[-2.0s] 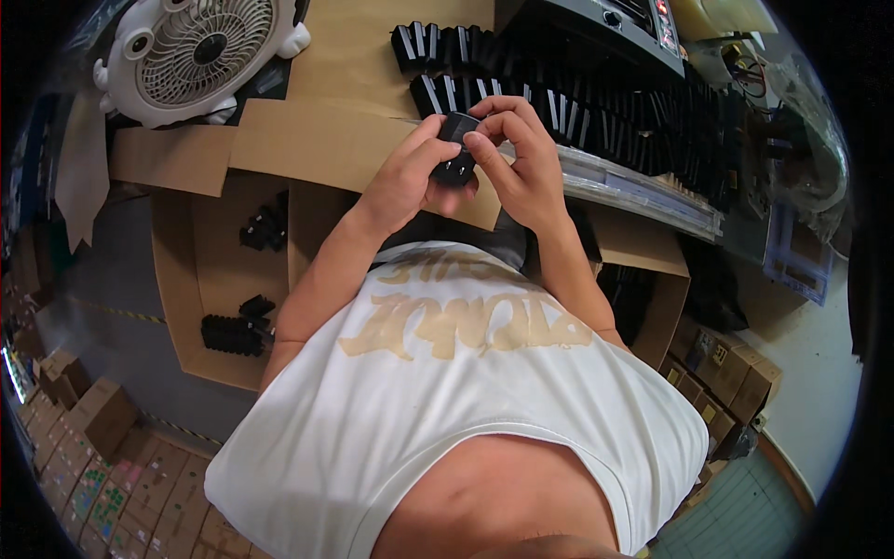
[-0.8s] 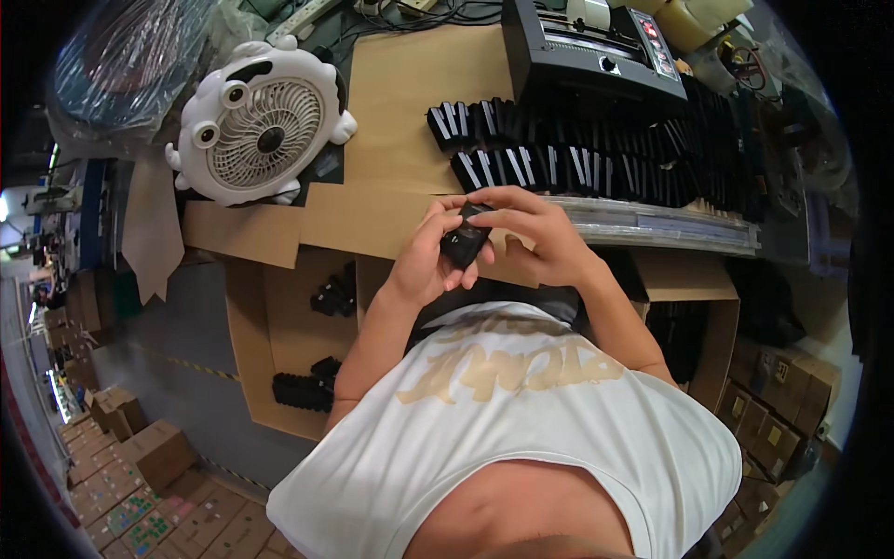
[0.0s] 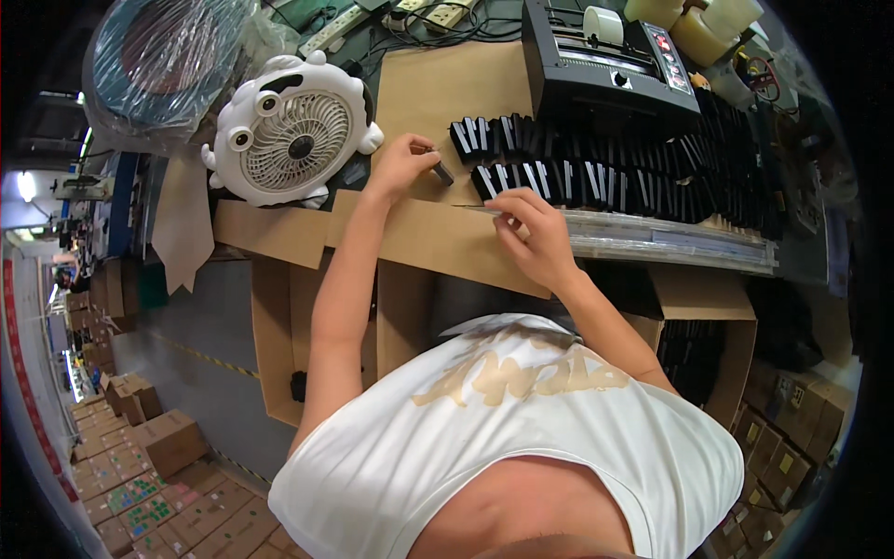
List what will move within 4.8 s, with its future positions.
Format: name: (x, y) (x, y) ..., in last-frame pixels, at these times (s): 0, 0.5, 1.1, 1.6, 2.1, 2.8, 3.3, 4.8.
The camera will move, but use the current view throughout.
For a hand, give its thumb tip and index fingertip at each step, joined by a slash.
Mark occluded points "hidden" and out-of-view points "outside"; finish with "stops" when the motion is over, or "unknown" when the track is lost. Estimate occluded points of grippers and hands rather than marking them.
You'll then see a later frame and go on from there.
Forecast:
black power adapter: (439, 170) (447, 151) (447, 143) stops
long cardboard box flap: (439, 240) (439, 240) (439, 240) (439, 240) (439, 240) (439, 240) (439, 240) (343, 233)
left hand: (435, 155)/(430, 140) (448, 133)/(442, 115) (442, 147)/(438, 121) (440, 139)/(447, 112) (350, 206)/(349, 180) (371, 293)/(350, 290) (370, 288)/(368, 295) (313, 268)/(332, 270)
right hand: (502, 224)/(491, 210) (518, 238)/(506, 230) (519, 243)/(506, 231) (498, 260)/(486, 240) (500, 275)/(486, 249) (523, 277)/(499, 251) (536, 269)/(518, 251) (416, 216)/(405, 188)

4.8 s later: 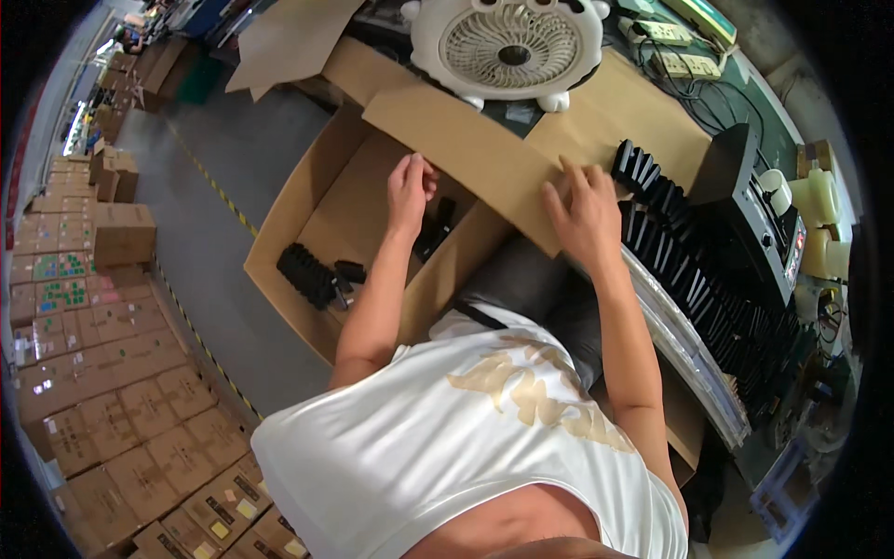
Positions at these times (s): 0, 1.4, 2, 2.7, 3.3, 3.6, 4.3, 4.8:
black power adapter: hidden (555, 262) (635, 270) (638, 272) (632, 289) (624, 284) (596, 144) (612, 148)
piece of clear film: hidden hidden (717, 258) (630, 280) hidden hidden hidden hidden
left hand: (412, 158)/(427, 173) (547, 242)/(572, 235) (631, 271)/(652, 243) (619, 298)/(653, 246) (617, 313)/(657, 268) (628, 278)/(644, 253) (602, 126)/(592, 134) (455, 137)/(458, 138)
right hand: (558, 194)/(565, 163) (779, 279)/(782, 280) (716, 267)/(714, 265) (629, 294)/(635, 295) (621, 302)/(641, 266) (607, 305)/(625, 260) (632, 299)/(633, 285) (649, 304)/(648, 292)

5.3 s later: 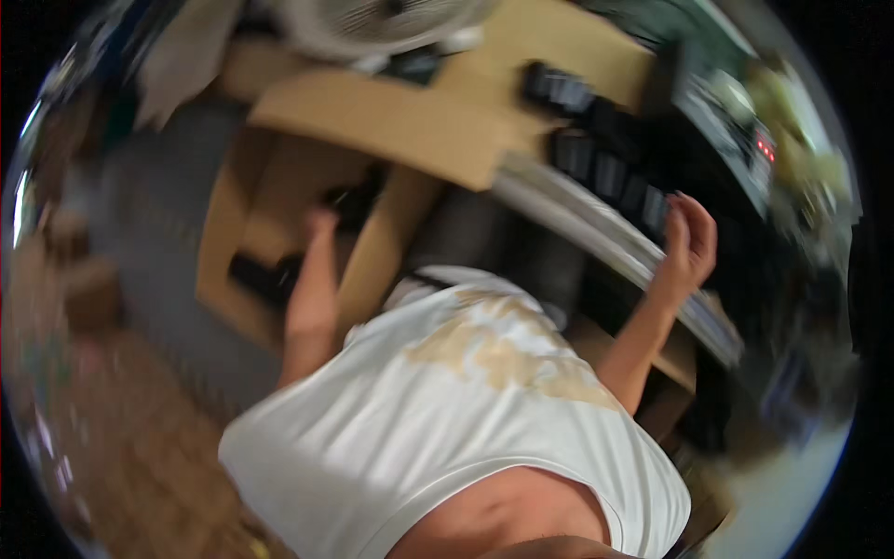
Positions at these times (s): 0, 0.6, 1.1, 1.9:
black power adapter: hidden (340, 203) (535, 220) (582, 216)
left hand: (339, 195)/(331, 191) (330, 201)/(339, 167) (529, 206)/(547, 182) (559, 242)/(595, 177)
right hand: (681, 214)/(684, 199) (752, 191)/(762, 193) (719, 198)/(710, 196) (582, 233)/(587, 236)

